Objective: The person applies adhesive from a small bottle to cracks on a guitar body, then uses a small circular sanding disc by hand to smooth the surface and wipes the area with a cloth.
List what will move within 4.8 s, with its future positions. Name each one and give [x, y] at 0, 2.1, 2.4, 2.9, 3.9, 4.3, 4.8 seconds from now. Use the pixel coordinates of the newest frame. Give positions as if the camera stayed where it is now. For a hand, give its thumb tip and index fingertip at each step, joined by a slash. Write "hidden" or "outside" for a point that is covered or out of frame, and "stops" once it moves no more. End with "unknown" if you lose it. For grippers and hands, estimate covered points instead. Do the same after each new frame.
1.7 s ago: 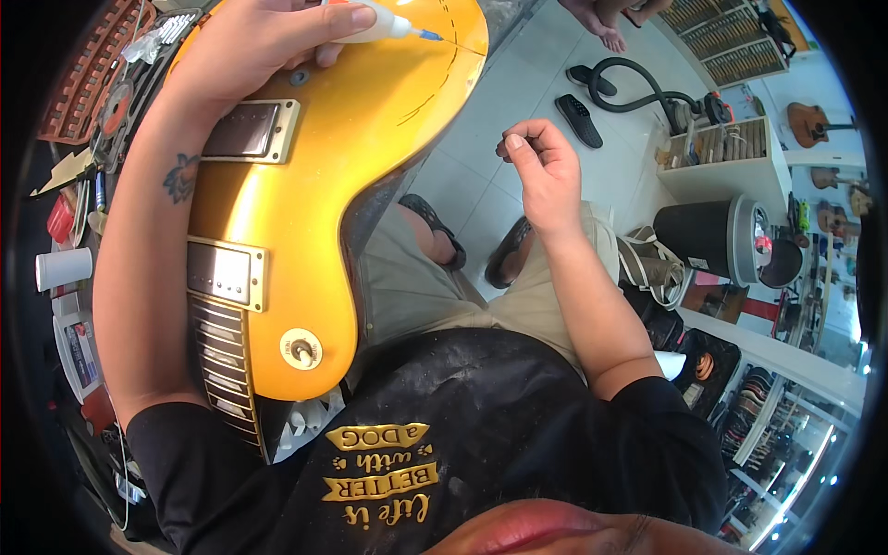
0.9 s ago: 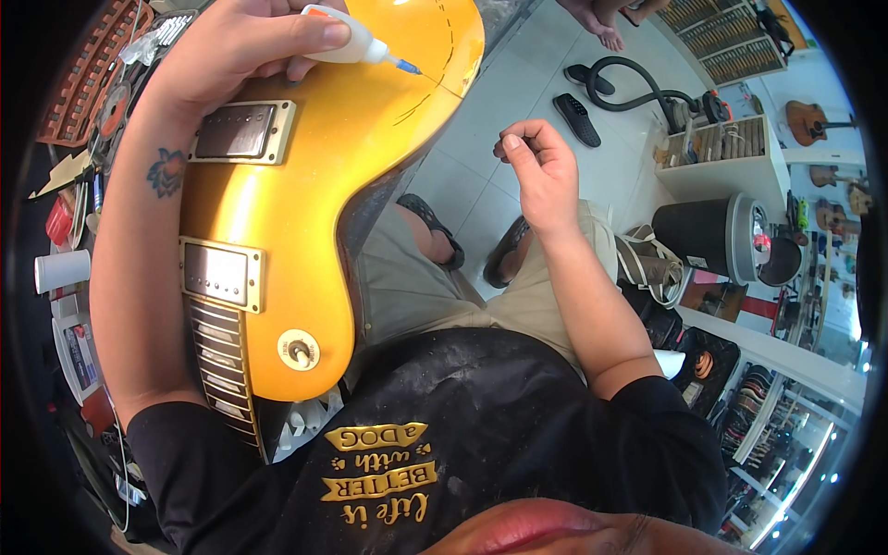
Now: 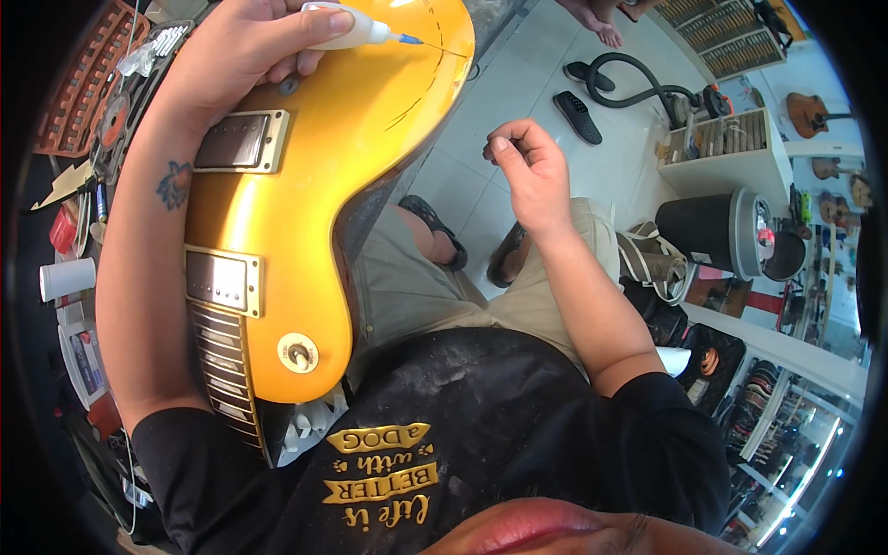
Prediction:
small white glue bottle with blue tip: [352, 28] [356, 22] [354, 16] [341, 35] [341, 40] [317, 53] [350, 27]
left hand: [343, 22]/[344, 36] [346, 16]/[341, 36] [347, 6]/[343, 30] [336, 21]/[335, 39] [331, 35]/[333, 45] [310, 53]/[315, 59] [341, 20]/[341, 36]
right hand: [496, 140]/[493, 143] [491, 146]/[485, 150] [486, 145]/[483, 150] [486, 149]/[482, 154] [486, 151]/[482, 155] [483, 152]/[479, 156] [478, 152]/[475, 157]

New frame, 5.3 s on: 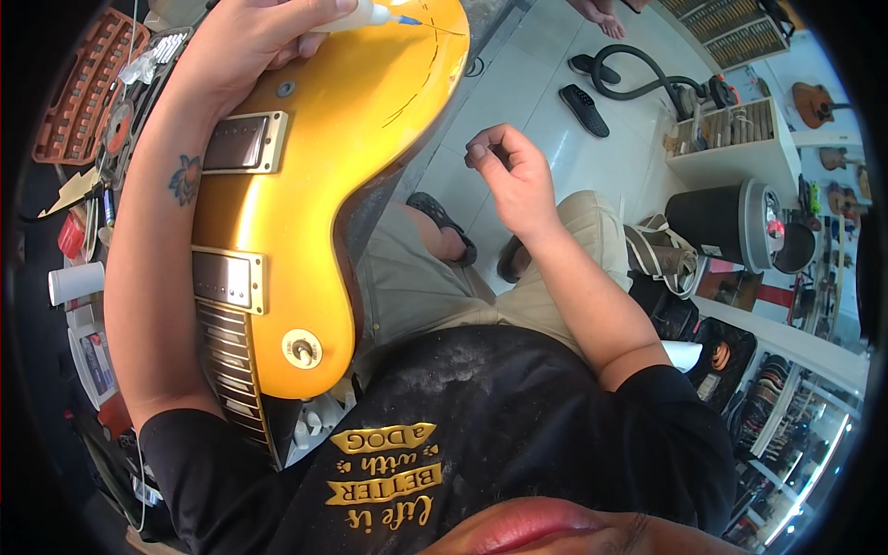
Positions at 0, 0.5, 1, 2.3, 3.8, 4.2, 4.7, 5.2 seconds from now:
small white glue bottle with blue tip: [354, 14] [358, 6] [358, 15] [355, 15] [338, 21] [345, 11] [332, 26] [315, 37]
left hand: [347, 2]/[346, 25] outside/[349, 12] outside/[346, 22] [351, 2]/[346, 22] [330, 8]/[322, 24] outside/[335, 8] [321, 19]/[313, 32] [310, 29]/[304, 45]

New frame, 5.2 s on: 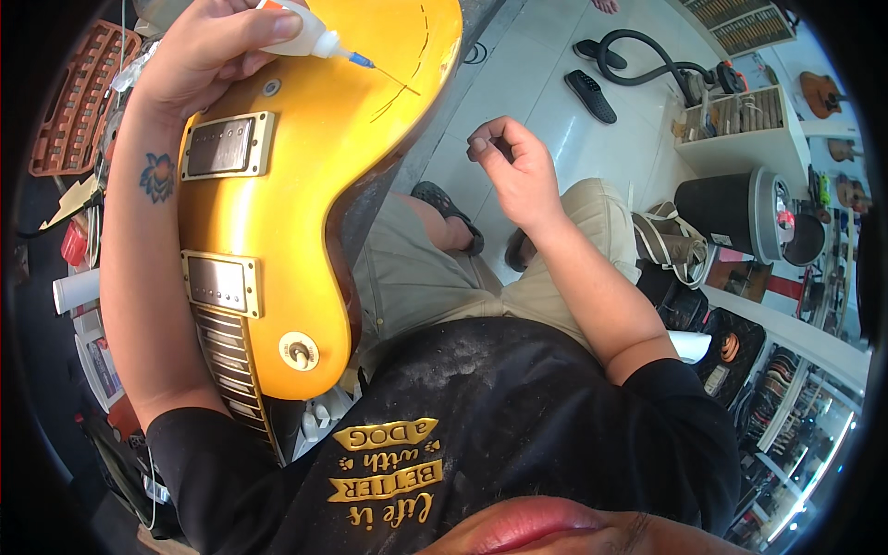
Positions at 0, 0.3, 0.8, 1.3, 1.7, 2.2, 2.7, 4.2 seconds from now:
small white glue bottle with blue tip: [300, 32] [322, 16] [296, 42] [290, 44] [292, 54] [310, 35] outside outside
left hand: [293, 25]/[290, 41] [314, 9]/[307, 26] [285, 39]/[288, 46] [274, 52]/[286, 51] [274, 57]/[290, 50] [295, 37]/[305, 38] outside outside

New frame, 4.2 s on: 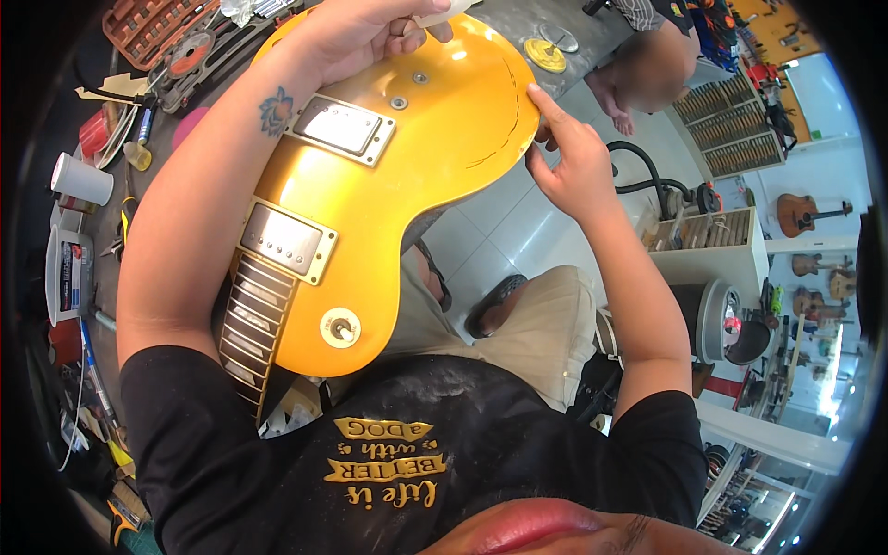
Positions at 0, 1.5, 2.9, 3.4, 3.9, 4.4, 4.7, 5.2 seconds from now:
small white glue bottle with blue tip: [447, 10] [427, 20] [425, 21] [421, 21] [425, 18] [426, 17] stops
right hand: [533, 147]/[531, 88] [535, 164]/[527, 96] [479, 269]/[446, 211] [489, 247]/[459, 182] [517, 218]/[497, 154] [544, 178]/[540, 115] [524, 196]/[502, 143] [553, 155]/[542, 101]

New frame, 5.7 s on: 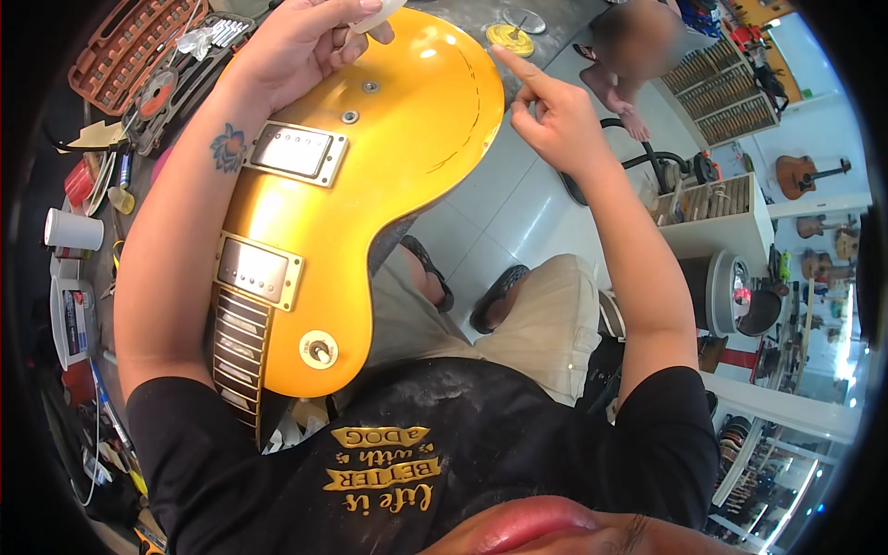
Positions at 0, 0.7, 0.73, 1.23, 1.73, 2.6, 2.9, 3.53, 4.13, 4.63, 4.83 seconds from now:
right hand: [525, 112]/[503, 55] [519, 184]/[480, 128] [515, 206]/[472, 155] [506, 233]/[457, 179] [490, 256]/[448, 202] [485, 226]/[446, 177] [494, 220]/[455, 168] [497, 209]/[462, 154] [503, 188]/[468, 140] [523, 157]/[488, 101] [527, 140]/[494, 86]

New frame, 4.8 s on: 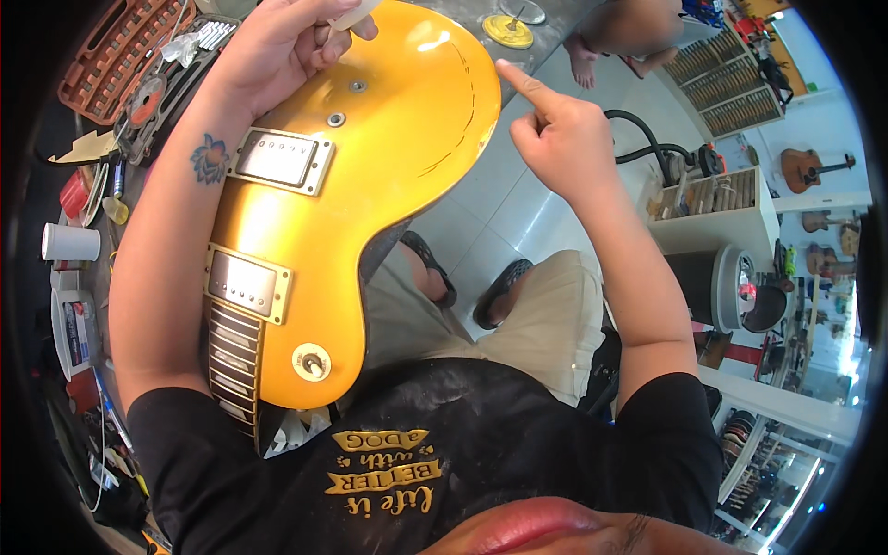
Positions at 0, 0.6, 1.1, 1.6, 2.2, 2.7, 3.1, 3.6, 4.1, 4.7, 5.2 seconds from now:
small white glue bottle with blue tip: [357, 14] [364, 3] [367, 2] [358, 2] [352, 2] outside [307, 3] [304, 5] outside stops
small yellow sanding disc: [506, 31] [506, 31] [506, 31] [506, 31] [506, 31] [506, 31] [506, 31] [502, 30] [475, 83] [479, 97] [481, 78]
left hand: [343, 1]/[347, 9] [347, 2]/[349, 12] [344, 2]/[356, 6] outside/[363, 4] [336, 2]/[362, 2] [308, 0]/outside [290, 3]/[316, 4] [288, 4]/[317, 2] outside/[314, 2] stops
right hand: [524, 136]/[487, 79] [524, 119]/[493, 68] [519, 95]/[519, 46] [491, 156]/[535, 87] [500, 134]/[536, 78] [454, 205]/[509, 118] [530, 100]/[540, 74] [522, 31]/[517, 28] [490, 90]/[488, 92] [499, 86]/[497, 87] [496, 76]/[496, 84]

